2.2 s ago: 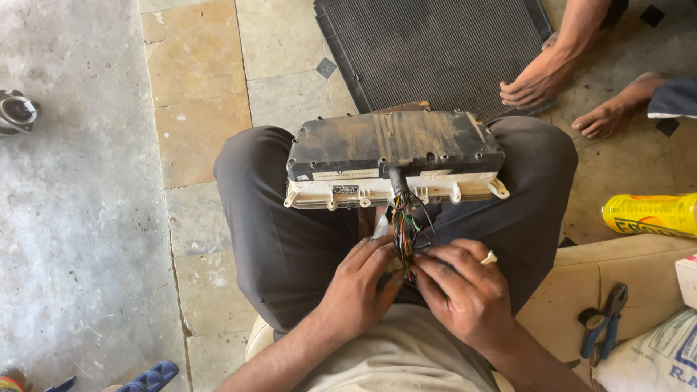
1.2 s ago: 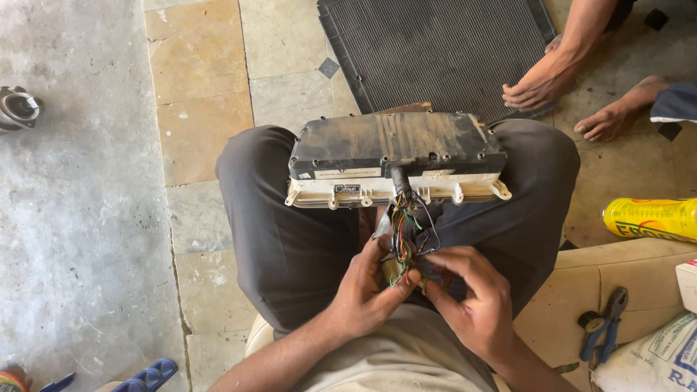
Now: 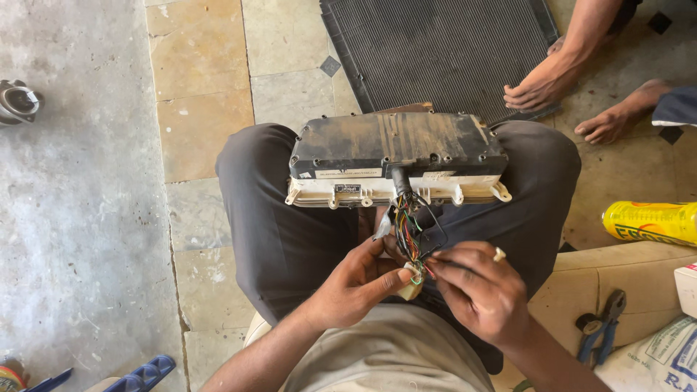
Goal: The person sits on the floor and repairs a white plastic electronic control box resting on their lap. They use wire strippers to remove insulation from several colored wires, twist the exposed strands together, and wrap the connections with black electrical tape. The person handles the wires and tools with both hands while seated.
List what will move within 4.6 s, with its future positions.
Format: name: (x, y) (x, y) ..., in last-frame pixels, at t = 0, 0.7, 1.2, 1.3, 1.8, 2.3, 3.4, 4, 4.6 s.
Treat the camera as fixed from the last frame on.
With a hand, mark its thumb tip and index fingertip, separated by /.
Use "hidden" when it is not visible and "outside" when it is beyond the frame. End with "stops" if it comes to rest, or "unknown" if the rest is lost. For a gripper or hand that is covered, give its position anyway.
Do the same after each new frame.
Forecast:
right hand: (435, 272)/(432, 261) (428, 274)/(430, 266) (438, 275)/(424, 275) (441, 279)/(425, 279) (432, 279)/(434, 267) (430, 284)/(434, 263) (421, 291)/(436, 272) (434, 279)/(418, 286) (429, 282)/(441, 275)

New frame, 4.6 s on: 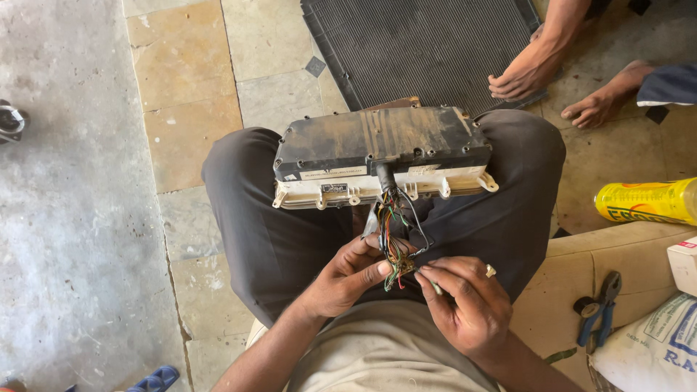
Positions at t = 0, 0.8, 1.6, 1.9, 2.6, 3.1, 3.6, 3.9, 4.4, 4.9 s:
left hand: (389, 267)/(404, 249) (388, 271)/(401, 255) (397, 266)/(412, 244) (398, 273)/(409, 253) (391, 267)/(404, 247) (395, 276)/(413, 252) (387, 284)/(412, 258) (392, 284)/(417, 262) (384, 283)/(409, 258) (377, 280)/(406, 243)
right hand: (418, 275)/(429, 266) (412, 301)/(420, 290) (427, 288)/(461, 265) (432, 272)/(431, 275) (426, 269)/(425, 261) (460, 270)/(466, 265) (457, 289)/(462, 290) (465, 279)/(482, 278) (652, 228)/(649, 238) (512, 235)/(518, 213)

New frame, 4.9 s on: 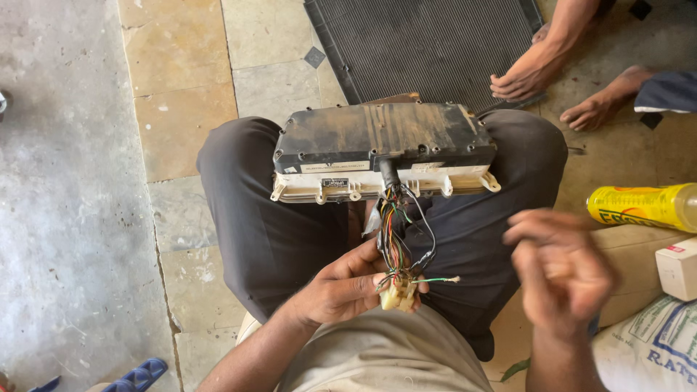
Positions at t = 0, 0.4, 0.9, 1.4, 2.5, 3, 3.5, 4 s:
black and white control box with colored wire harness: (384, 157) (387, 159) (389, 157) (389, 158) (369, 155) (370, 160) (379, 157) (315, 172)
left hand: (381, 278)/(411, 242) (387, 279)/(418, 248) (390, 276)/(423, 244) (390, 279)/(418, 247) (413, 316)/(387, 277) (398, 286)/(381, 271) (383, 273)/(357, 275) (338, 288)/(313, 277)
right hand: (519, 239)/(526, 217) (442, 275)/(445, 268) (444, 264)/(445, 263) (461, 273)/(450, 264) (573, 307)/(585, 306) (508, 205)/(516, 198) (428, 217)/(434, 207) (433, 177)/(442, 164)

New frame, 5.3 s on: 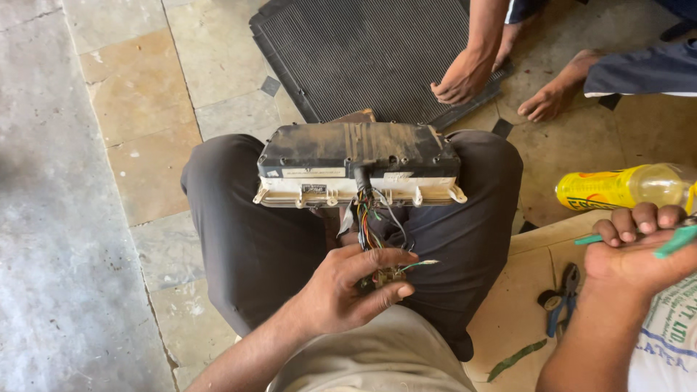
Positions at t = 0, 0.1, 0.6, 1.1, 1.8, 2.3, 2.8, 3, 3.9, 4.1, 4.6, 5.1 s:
black and white control box with colored wire harness: (358, 168) (360, 171) (333, 168) (337, 170) (336, 171) (339, 169) (338, 166) (336, 169) (335, 169) (333, 170) (338, 167) (341, 166)
green-handled wire strippers: (664, 234) (650, 236) (435, 299) (419, 301) (430, 285) (403, 306) (410, 298) (413, 298) (416, 298) (418, 299) (413, 301) (411, 298)
left hand: (409, 296)/(408, 260) (408, 304)/(408, 265) (390, 272)/(387, 259) (382, 282)/(378, 271) (378, 281)/(376, 273) (365, 287)/(360, 266) (363, 285)/(353, 272) (367, 283)/(360, 268) (367, 292)/(355, 277) (370, 290)/(358, 274) (371, 279)/(359, 269) (379, 277)/(368, 268)
right hand: outside/(657, 228) outside/(642, 224) (417, 302)/(416, 259) (406, 312)/(405, 265) (426, 300)/(415, 262) (389, 314)/(390, 265) (403, 319)/(393, 274) (408, 319)/(400, 276) (413, 325)/(398, 274) (420, 331)/(400, 279) (410, 325)/(396, 273) (405, 327)/(408, 270)

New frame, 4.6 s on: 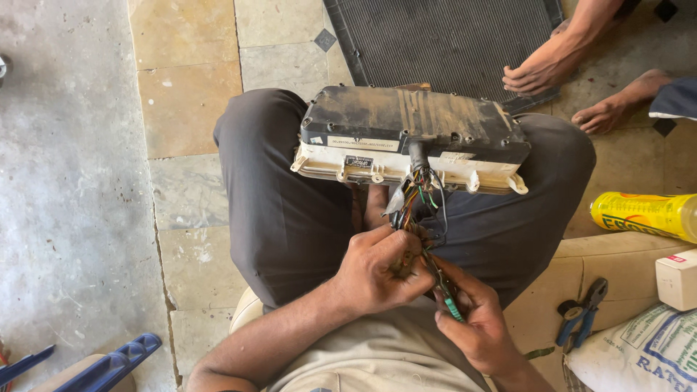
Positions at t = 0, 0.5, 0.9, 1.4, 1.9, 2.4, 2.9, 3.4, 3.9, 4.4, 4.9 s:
black and white control box with colored wire harness: (412, 143) (414, 142) (415, 142) (411, 146) (414, 142) (417, 146) (416, 143) (413, 137) (418, 136) (411, 131) (408, 127)
green-handled wire strippers: (444, 293) (444, 290) (445, 290) (559, 301) (518, 258) (489, 230) (499, 220) (496, 189) (492, 192) (454, 202) (483, 176)
left hand: (421, 263)/(413, 251) (429, 263)/(422, 252) (435, 263)/(427, 254) (408, 262)/(400, 260) (419, 270)/(416, 251) (394, 238)/(357, 199) (411, 218)/(412, 168) (435, 219)/(427, 158) (422, 180)/(420, 168) (408, 173)/(408, 163) (407, 173)/(405, 167)
right hand: (436, 316)/(430, 262) (431, 316)/(445, 262) (430, 319)/(444, 260) (538, 308)/(575, 270) (500, 269)/(553, 216) (441, 236)/(478, 208) (440, 225)/(497, 182) (449, 197)/(479, 173) (447, 198)/(478, 173) (420, 197)/(451, 172) (437, 183)/(467, 161)

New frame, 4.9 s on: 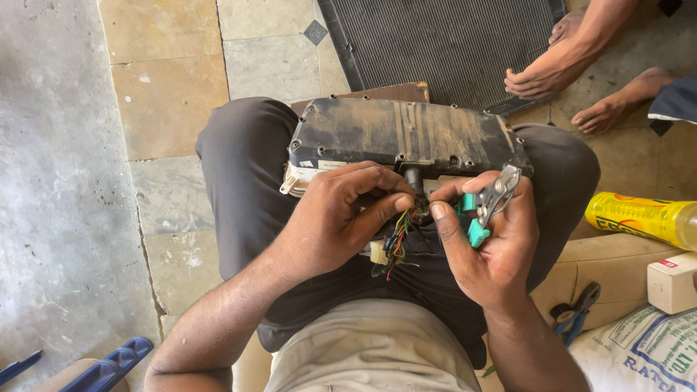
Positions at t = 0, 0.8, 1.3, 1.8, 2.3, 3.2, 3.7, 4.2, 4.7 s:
green-handled wire strippers: (489, 206) (418, 290) (405, 295) (471, 250) (497, 219) (505, 202) (506, 204) (503, 226) (465, 240)
left hand: (407, 205)/(405, 196) (394, 203)/(397, 200) (390, 202)/(397, 199) (419, 238)/(399, 201) (412, 225)/(404, 194) (406, 221)/(405, 198) (406, 220)/(405, 198) (397, 219)/(405, 199) (401, 227)/(405, 201)
right hand: (439, 209)/(472, 189) (406, 230)/(429, 247) (397, 245)/(417, 257) (431, 231)/(468, 217) (448, 226)/(476, 203) (456, 227)/(477, 193) (456, 230)/(476, 195) (446, 238)/(478, 213) (437, 231)/(461, 210)

